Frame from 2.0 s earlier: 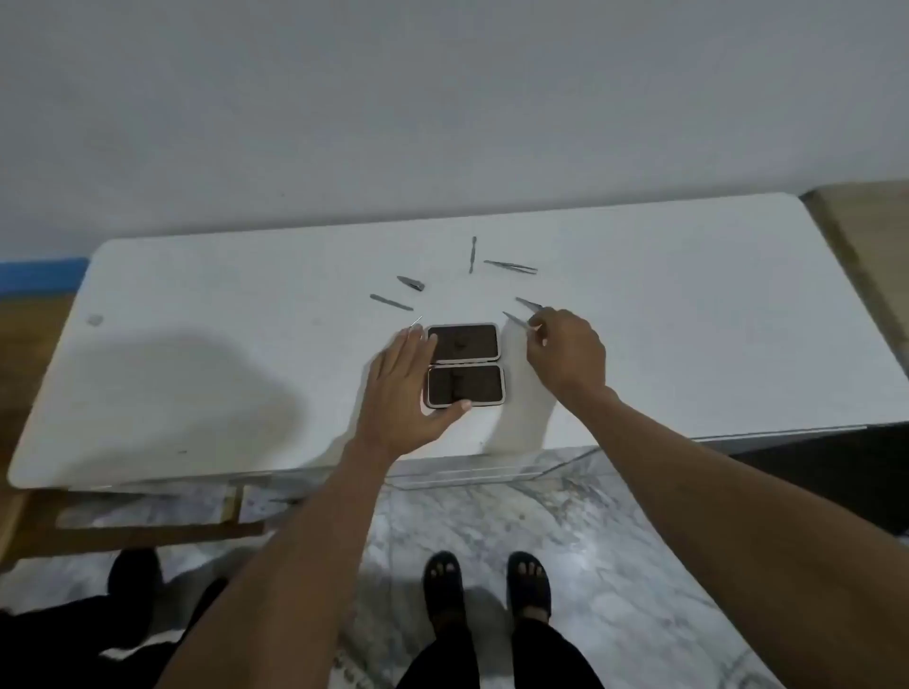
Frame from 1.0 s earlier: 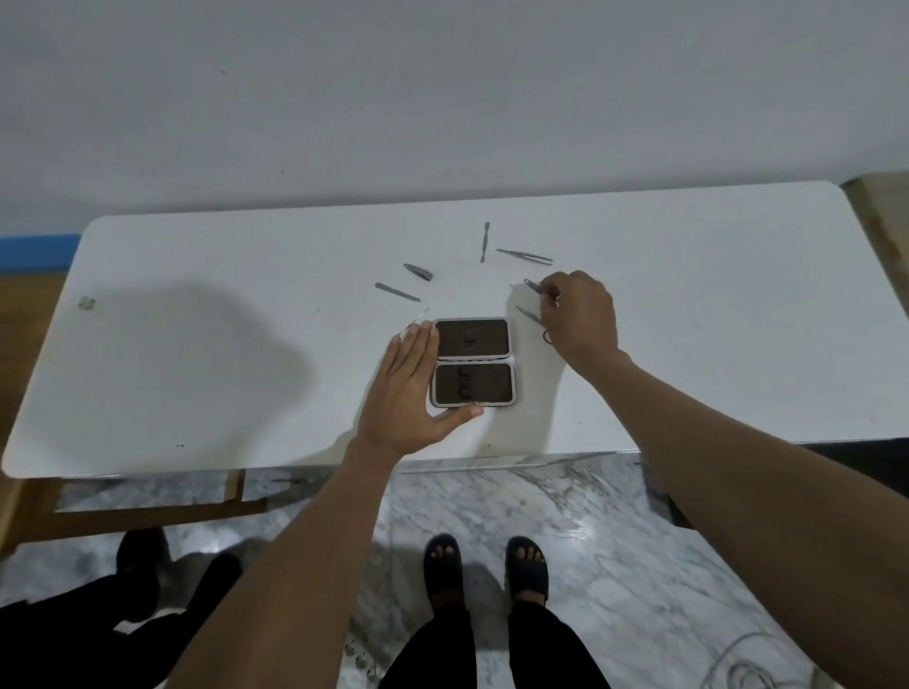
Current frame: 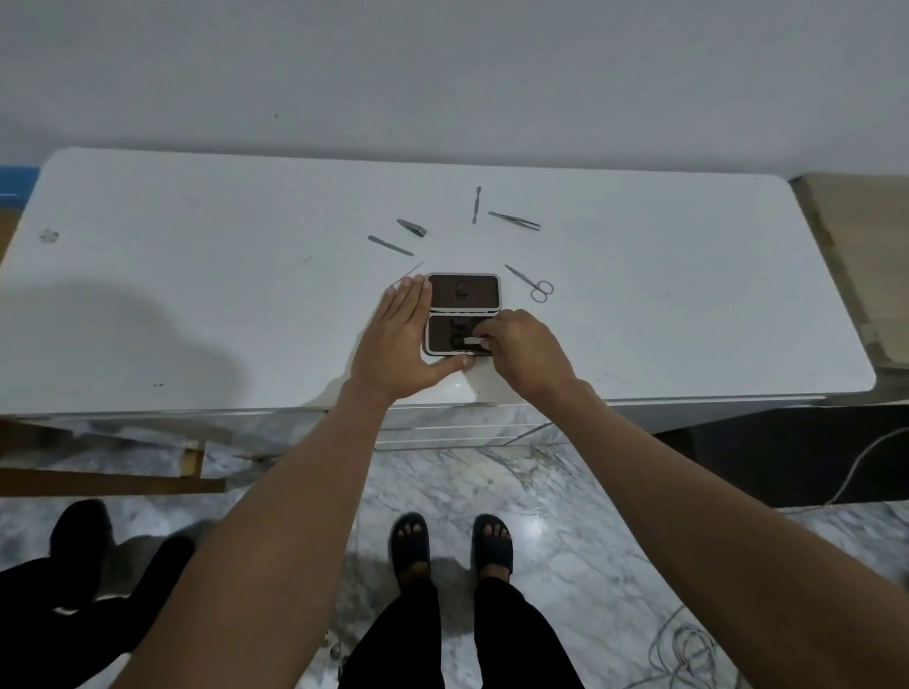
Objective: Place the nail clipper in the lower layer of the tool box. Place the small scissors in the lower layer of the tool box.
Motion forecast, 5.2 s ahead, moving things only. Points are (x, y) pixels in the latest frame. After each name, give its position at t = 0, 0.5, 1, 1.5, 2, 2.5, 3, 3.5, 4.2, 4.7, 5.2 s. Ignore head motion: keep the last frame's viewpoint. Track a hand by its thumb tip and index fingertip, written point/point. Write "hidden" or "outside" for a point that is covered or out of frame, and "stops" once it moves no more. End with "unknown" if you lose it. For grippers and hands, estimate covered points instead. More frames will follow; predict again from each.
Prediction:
silver nail clipper: (477, 341) (480, 339) (480, 340) (480, 339) (479, 342) (458, 341) stops
small scissors: (531, 283) (531, 283) (531, 283) (531, 283) (531, 283) (531, 283) (531, 283) (531, 283) (531, 288) (505, 317) (496, 330)
right hand: (493, 340)/(480, 334) (496, 342)/(492, 335) (496, 344)/(493, 331) (487, 351)/(488, 332) (492, 342)/(487, 330) (478, 345)/(471, 336) (523, 306)/(521, 301) (545, 289)/(542, 288) (555, 293)/(545, 287) (530, 319)/(518, 315) (532, 328)/(521, 317)

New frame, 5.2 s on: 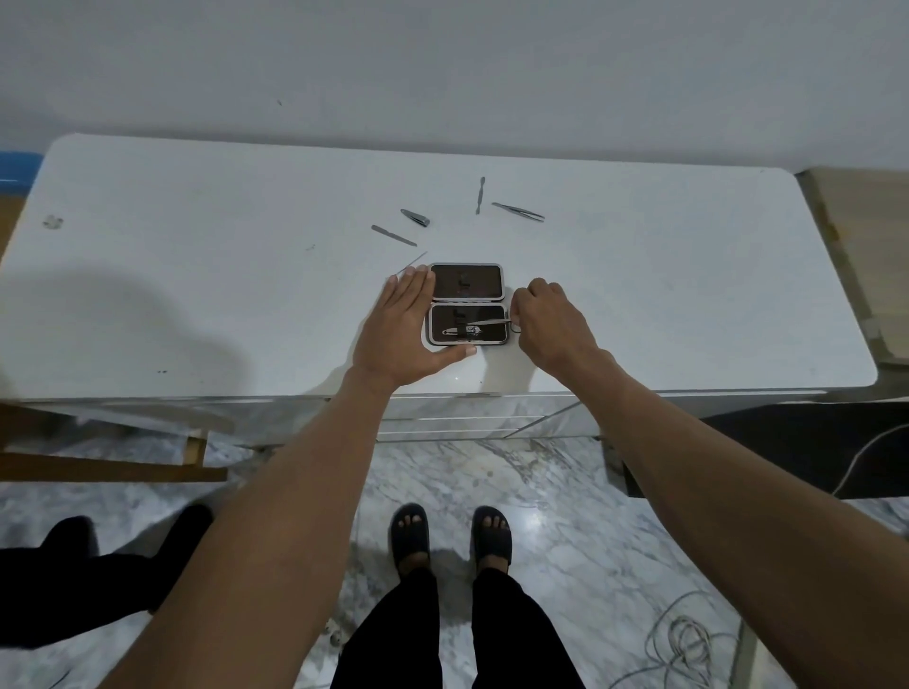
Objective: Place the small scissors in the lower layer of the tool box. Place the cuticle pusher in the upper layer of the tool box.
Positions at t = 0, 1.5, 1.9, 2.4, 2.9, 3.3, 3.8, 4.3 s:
small scissors: (498, 321) (471, 319) stops
slanted cuticle nipper: (416, 217) (416, 217) (416, 217) (413, 216) (442, 228) (483, 289) (480, 307) (457, 308)
right hand: (534, 319)/(524, 308) (489, 292)/(487, 286) (447, 232)/(448, 223) (428, 222)/(425, 223) (460, 231)/(455, 225) (503, 289)/(496, 280) (496, 308)/(488, 300) (477, 314)/(470, 305)

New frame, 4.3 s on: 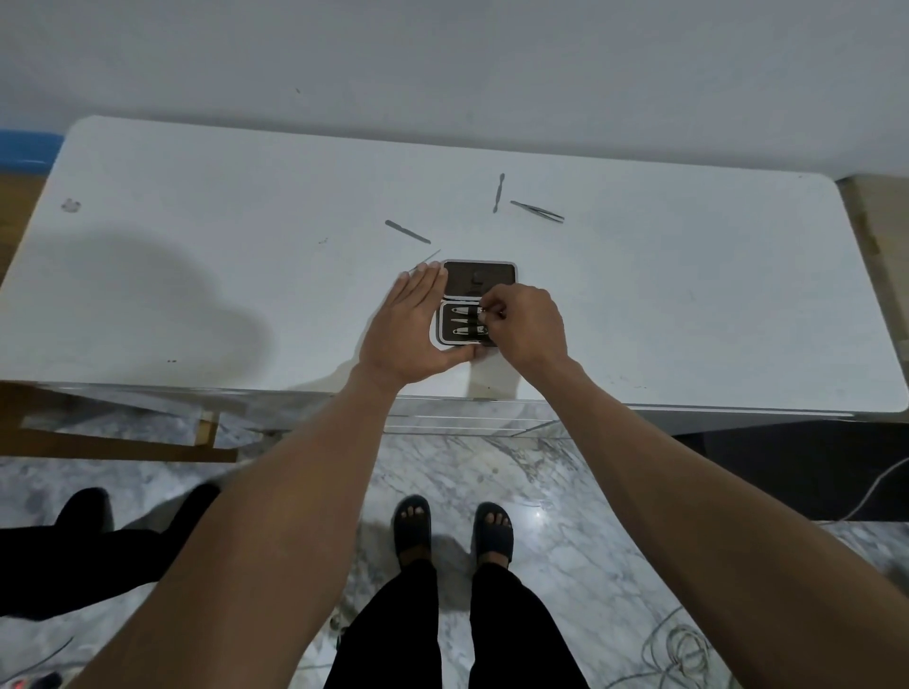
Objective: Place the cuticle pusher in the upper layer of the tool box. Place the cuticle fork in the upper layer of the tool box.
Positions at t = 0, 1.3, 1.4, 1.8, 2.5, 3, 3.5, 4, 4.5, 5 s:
flat metal nail file: (408, 232) (408, 232) (408, 232) (404, 239) (408, 239) (409, 238) (451, 223) (504, 285) (498, 291) (507, 291)
right hand: (489, 317)/(483, 308) (446, 241)/(446, 235) (433, 235)/(433, 230) (435, 235)/(426, 236) (430, 235)/(433, 234) (444, 244)/(439, 233) (481, 228)/(469, 226) (536, 286)/(523, 284) (529, 289)/(514, 285) (543, 289)/(525, 283)

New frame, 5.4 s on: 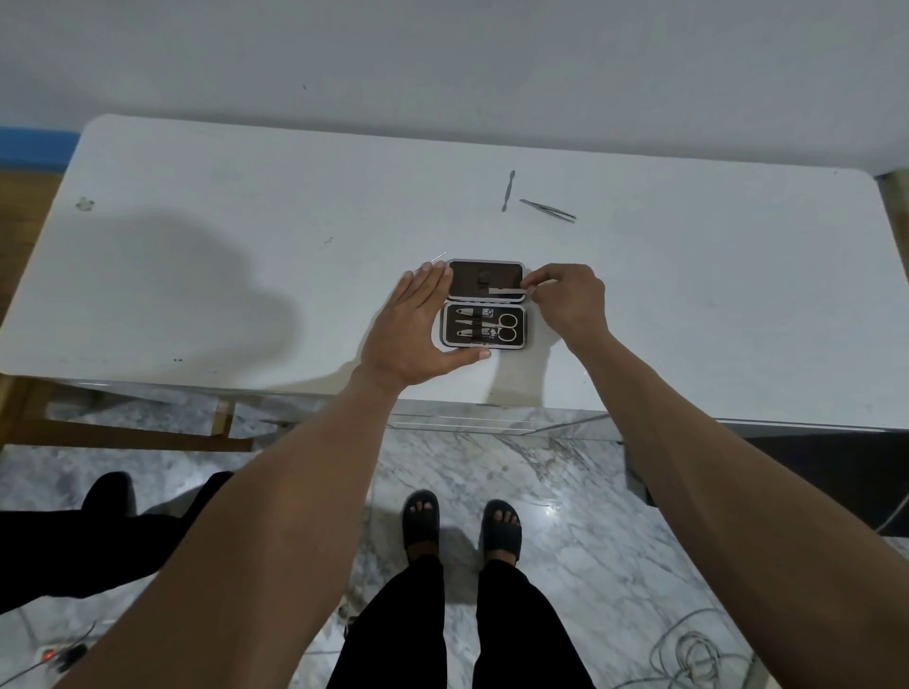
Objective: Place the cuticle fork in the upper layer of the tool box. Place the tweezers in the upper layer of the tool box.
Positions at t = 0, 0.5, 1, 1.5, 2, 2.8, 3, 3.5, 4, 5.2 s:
flat metal nail file: (511, 291) (494, 290) (488, 290) stops
metal tweezers: (548, 210) (548, 210) (548, 210) (548, 210) (546, 207) (535, 217) (521, 246) (529, 281) (500, 279) (485, 278)
right hand: (543, 294)/(520, 285) (532, 288)/(509, 287) (518, 286)/(494, 284) (497, 287)/(488, 280) (557, 214)/(556, 204) (539, 226)/(544, 220) (531, 251)/(533, 248) (531, 287)/(529, 279) (507, 282)/(507, 274) (489, 260)/(489, 257)

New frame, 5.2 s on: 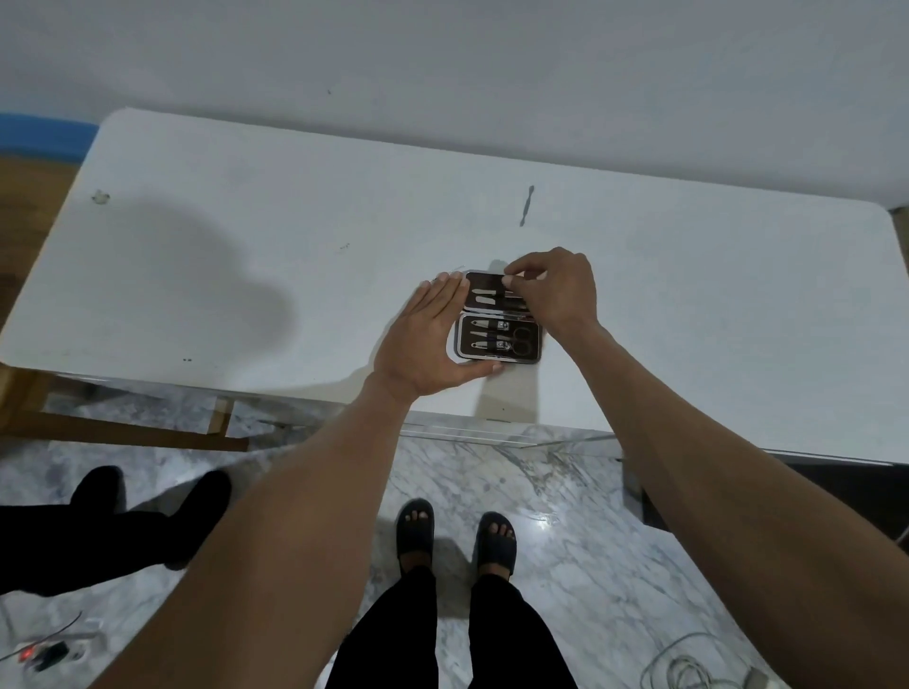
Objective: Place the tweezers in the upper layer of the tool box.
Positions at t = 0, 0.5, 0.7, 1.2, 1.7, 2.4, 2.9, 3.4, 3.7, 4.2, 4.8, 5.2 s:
thin wire-like metal pick: hidden (460, 270) (457, 268) (459, 259) (460, 258) (449, 259) (469, 249) (490, 239) (511, 251) (529, 283) (523, 290) (516, 290)
right hand: (507, 275)/(506, 271) (458, 260)/(462, 253) (462, 260)/(464, 256) (475, 253)/(474, 255) (487, 257)/(490, 239) (446, 254)/(444, 252) (454, 250)/(456, 240) (483, 211)/(476, 214) (515, 238)/(525, 238) (548, 277)/(556, 280) (539, 289)/(537, 288) (539, 287)/(526, 286)

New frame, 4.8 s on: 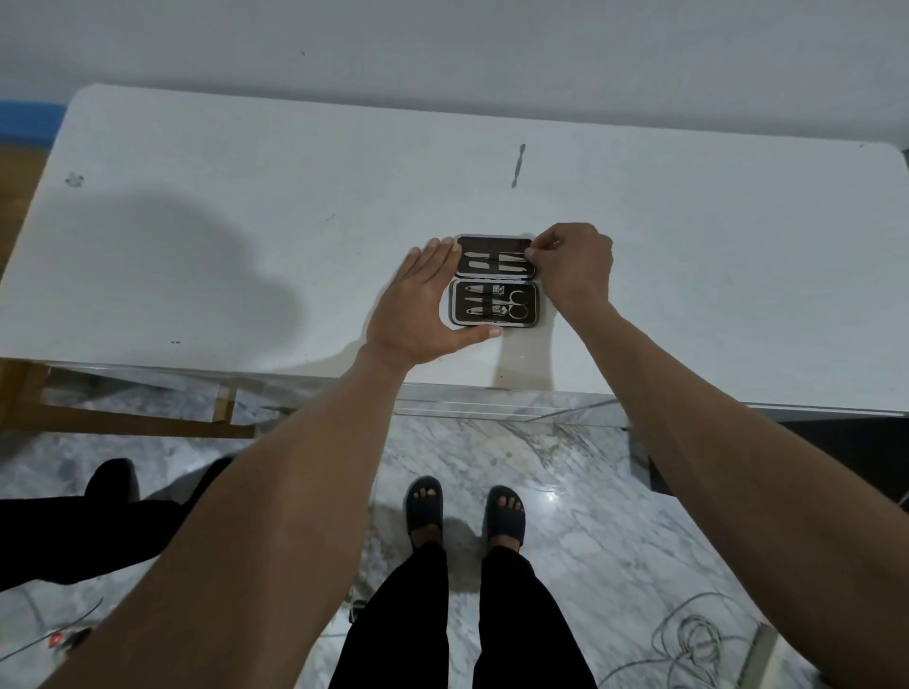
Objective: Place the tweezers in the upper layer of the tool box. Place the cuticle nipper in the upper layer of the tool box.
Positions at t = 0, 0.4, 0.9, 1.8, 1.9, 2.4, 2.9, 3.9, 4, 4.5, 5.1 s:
thin wire-like metal pick: (517, 253) (510, 254) (498, 251) stops
double-ended cuticle pusher: (518, 165) (518, 165) (518, 165) (514, 158) (500, 165) (500, 178) (508, 176) (528, 241) (523, 241) (520, 247) (506, 243)
right hand: (533, 251)/(531, 250) (533, 249)/(520, 249) (523, 245)/(508, 247) (517, 175)/(516, 175) (521, 175)/(518, 177) (525, 184)/(530, 184) (540, 185)/(531, 183) (552, 243)/(548, 235) (547, 244)/(542, 235) (554, 248)/(544, 246) (542, 240)/(534, 243)

